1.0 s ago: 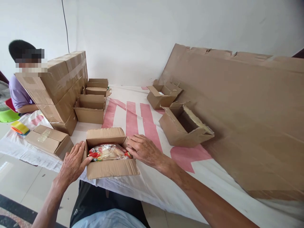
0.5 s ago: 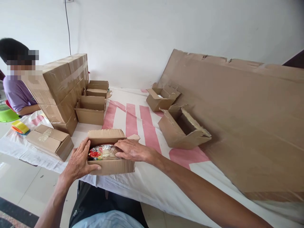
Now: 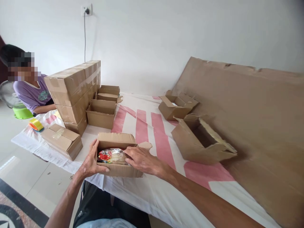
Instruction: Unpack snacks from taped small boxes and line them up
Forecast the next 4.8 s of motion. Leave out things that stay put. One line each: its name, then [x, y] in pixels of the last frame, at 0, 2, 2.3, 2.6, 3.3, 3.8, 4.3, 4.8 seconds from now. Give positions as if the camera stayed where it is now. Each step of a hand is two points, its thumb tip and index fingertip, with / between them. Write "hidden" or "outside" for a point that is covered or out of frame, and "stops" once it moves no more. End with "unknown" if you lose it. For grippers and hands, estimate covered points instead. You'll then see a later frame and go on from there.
red rice cracker bag: hidden [109, 119] [111, 116] [112, 117] [112, 122] [117, 109] [111, 108] [113, 103]
left hand: [108, 172]/[99, 139] [99, 131]/[92, 114] [105, 130]/[100, 118] [106, 130]/[105, 119] [101, 127]/[103, 124] [104, 98]/[94, 85] [98, 94]/[96, 96] [107, 122]/[103, 114]

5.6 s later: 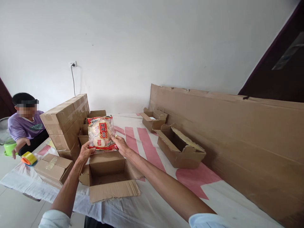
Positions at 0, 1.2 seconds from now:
open cardboard box with ragged flaps: [111, 175] [117, 182]
red rice cracker bag: [101, 133] [93, 113]
left hand: [99, 149]/[96, 144] [85, 122]/[82, 115]
right hand: [110, 135]/[110, 137] [116, 169]/[116, 168]

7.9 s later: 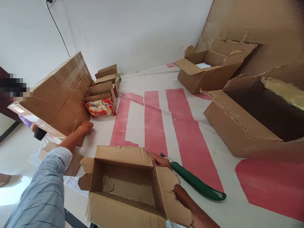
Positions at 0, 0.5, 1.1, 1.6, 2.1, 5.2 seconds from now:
open cardboard box with ragged flaps: hidden hidden [121, 180] [120, 194] stops
small grey wrapped item: hidden hidden [109, 127] [116, 143] [108, 147] hidden

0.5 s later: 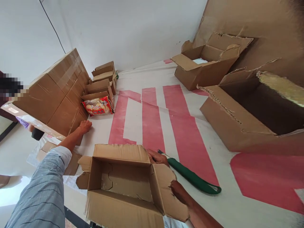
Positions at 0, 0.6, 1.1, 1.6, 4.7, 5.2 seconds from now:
open cardboard box with ragged flaps: hidden [120, 178] [117, 193] stops
small grey wrapped item: hidden [106, 126] [113, 142] [105, 147] hidden hidden

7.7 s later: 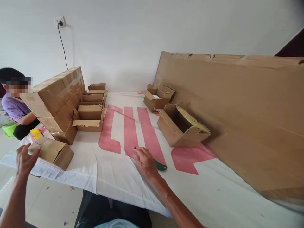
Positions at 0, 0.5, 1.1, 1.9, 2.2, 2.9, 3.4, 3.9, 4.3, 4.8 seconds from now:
small taped cardboard box: [52, 153] [65, 155] [96, 160] [95, 162] [95, 162] [94, 163] stops
green utility knife: [158, 165] [150, 158] [139, 155] [138, 157] [143, 159] [127, 152] [125, 147] [109, 151] [108, 151] [104, 151]
right hand: [134, 154]/[132, 152] [152, 163]/[151, 159] [138, 161]/[136, 154] [129, 164]/[129, 153] [142, 163]/[145, 161] [126, 157]/[125, 156] [125, 152]/[123, 152] [107, 151]/[107, 155] [104, 151]/[105, 153] [100, 150]/[105, 155]

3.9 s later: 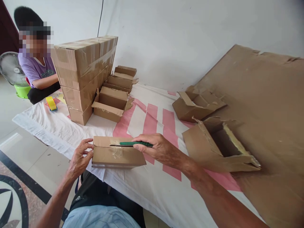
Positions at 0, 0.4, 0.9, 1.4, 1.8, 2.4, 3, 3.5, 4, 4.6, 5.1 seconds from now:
small taped cardboard box: [118, 153] [118, 152] [117, 152] [118, 152] [118, 152] [118, 151] [117, 156] [114, 156] stops
green utility knife: [133, 144] [127, 141] [123, 141] [127, 142] [178, 133] hidden hidden hidden hidden [212, 196] [212, 196]
yellow snack box: hidden hidden hidden hidden hidden [124, 155] [124, 155] [124, 155] [124, 155] [110, 154] [106, 152]
left hand: [95, 150]/[96, 152] [94, 151]/[97, 151] [96, 151]/[96, 152] [96, 150]/[96, 152] [95, 148]/[96, 151] [95, 153]/[97, 142] [100, 164]/[97, 128] [100, 162]/[98, 127] [100, 161]/[98, 132] [91, 151]/[100, 141] [97, 156]/[98, 137]
right hand: [135, 144]/[131, 147] [130, 142]/[128, 145] [126, 140]/[128, 147] [130, 141]/[136, 146] [177, 140]/[170, 141] [152, 154]/[146, 148] [138, 177]/[136, 137] [133, 177]/[131, 138] [139, 156]/[134, 147] [116, 160]/[118, 155] [114, 156]/[114, 151]

